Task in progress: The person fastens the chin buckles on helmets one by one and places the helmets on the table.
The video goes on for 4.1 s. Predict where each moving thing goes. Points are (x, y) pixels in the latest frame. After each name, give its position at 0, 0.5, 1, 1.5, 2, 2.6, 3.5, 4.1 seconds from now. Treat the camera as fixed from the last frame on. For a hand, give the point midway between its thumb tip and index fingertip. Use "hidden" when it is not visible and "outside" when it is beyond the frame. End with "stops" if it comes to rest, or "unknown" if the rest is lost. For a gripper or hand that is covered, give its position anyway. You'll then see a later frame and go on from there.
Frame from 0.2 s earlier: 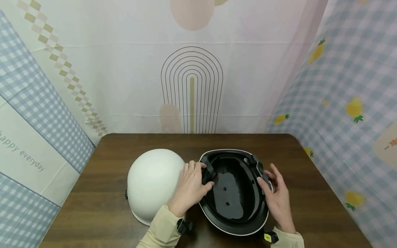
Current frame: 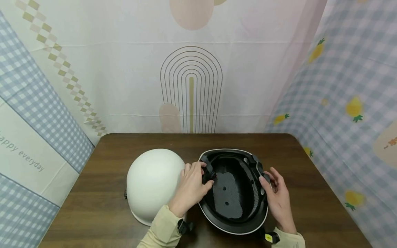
right hand: (268, 170) (270, 179) (264, 183) (260, 185) (273, 178) (305, 184) (326, 185) (336, 189)

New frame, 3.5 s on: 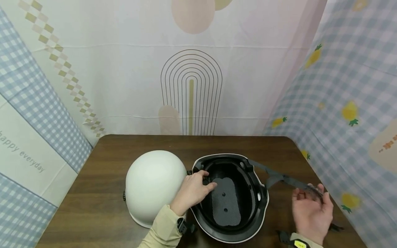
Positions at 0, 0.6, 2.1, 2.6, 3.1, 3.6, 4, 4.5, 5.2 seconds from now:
left hand: (214, 178) (213, 173) (214, 166) (213, 166) (214, 167) (216, 172) (217, 172) (219, 173) (221, 174)
right hand: (323, 187) (333, 191) (249, 177) (237, 179) (231, 179) (230, 180) (229, 179) stops

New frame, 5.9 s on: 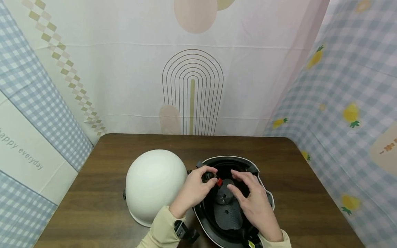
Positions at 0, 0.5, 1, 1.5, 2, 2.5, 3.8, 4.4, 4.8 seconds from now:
white helmet with chin strap: (231, 201) (233, 200) (233, 198) (234, 198) (235, 196) (238, 194) (227, 187) stops
left hand: (219, 174) (221, 173) (202, 166) (202, 170) (203, 169) (206, 170) (205, 168) (207, 166) (209, 165)
right hand: (230, 178) (226, 187) (208, 201) (203, 207) (205, 206) (211, 198) (222, 186) (235, 174) (233, 174)

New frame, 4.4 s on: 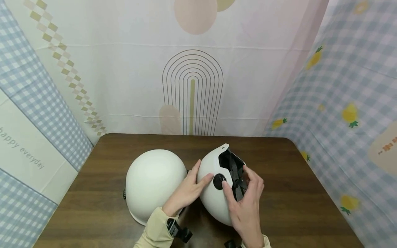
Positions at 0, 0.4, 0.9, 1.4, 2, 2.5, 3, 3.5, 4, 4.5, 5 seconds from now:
white helmet with chin strap: (225, 185) (225, 185) (224, 184) (225, 184) (228, 183) (233, 183) (236, 182) stops
left hand: (207, 166) (209, 165) (208, 166) (210, 164) (213, 163) (217, 164) stops
right hand: (234, 174) (232, 174) (237, 172) (241, 169) (250, 167) (257, 165) (262, 163) (264, 163) (266, 164) (271, 165) (273, 168)

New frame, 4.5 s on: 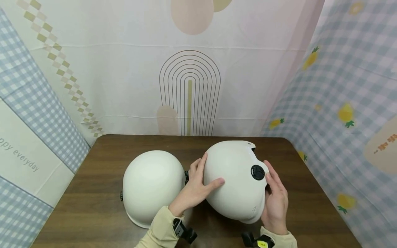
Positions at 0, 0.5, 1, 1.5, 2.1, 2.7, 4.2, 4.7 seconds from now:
right hand: (268, 165) (270, 168) (272, 168) (272, 169) (271, 170) (272, 170) (268, 170) (257, 169)

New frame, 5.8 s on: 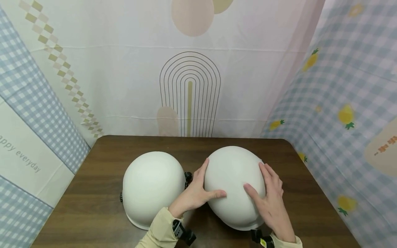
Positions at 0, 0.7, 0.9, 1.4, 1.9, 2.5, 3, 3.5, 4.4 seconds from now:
white helmet with chin strap: (236, 187) (235, 189) (235, 190) (236, 191) (236, 192) (235, 193) stops

